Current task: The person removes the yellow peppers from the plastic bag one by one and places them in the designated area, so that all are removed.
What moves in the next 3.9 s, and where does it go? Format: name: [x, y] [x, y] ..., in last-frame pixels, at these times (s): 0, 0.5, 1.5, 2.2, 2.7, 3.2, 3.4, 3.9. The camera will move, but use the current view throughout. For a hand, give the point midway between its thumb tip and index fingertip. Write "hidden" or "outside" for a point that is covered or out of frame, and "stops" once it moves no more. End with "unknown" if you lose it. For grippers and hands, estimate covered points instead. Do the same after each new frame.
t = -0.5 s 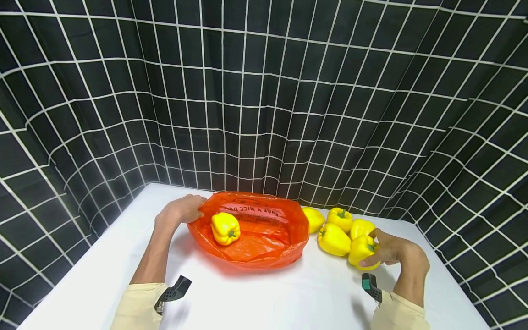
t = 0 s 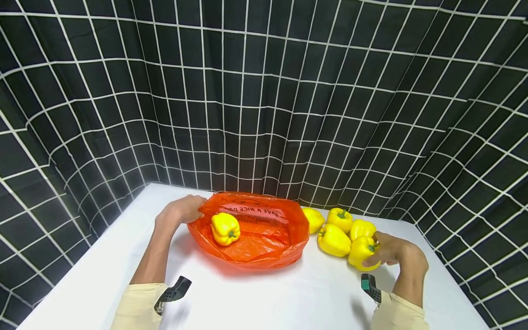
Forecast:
yellow bell pepper: [225, 228] [225, 228] [225, 228] [235, 234] [247, 239] [249, 229] [255, 221] [302, 215]
right hand: [375, 250] [375, 249] [260, 223] [237, 236] [251, 235] [252, 225] [262, 224] [311, 219]

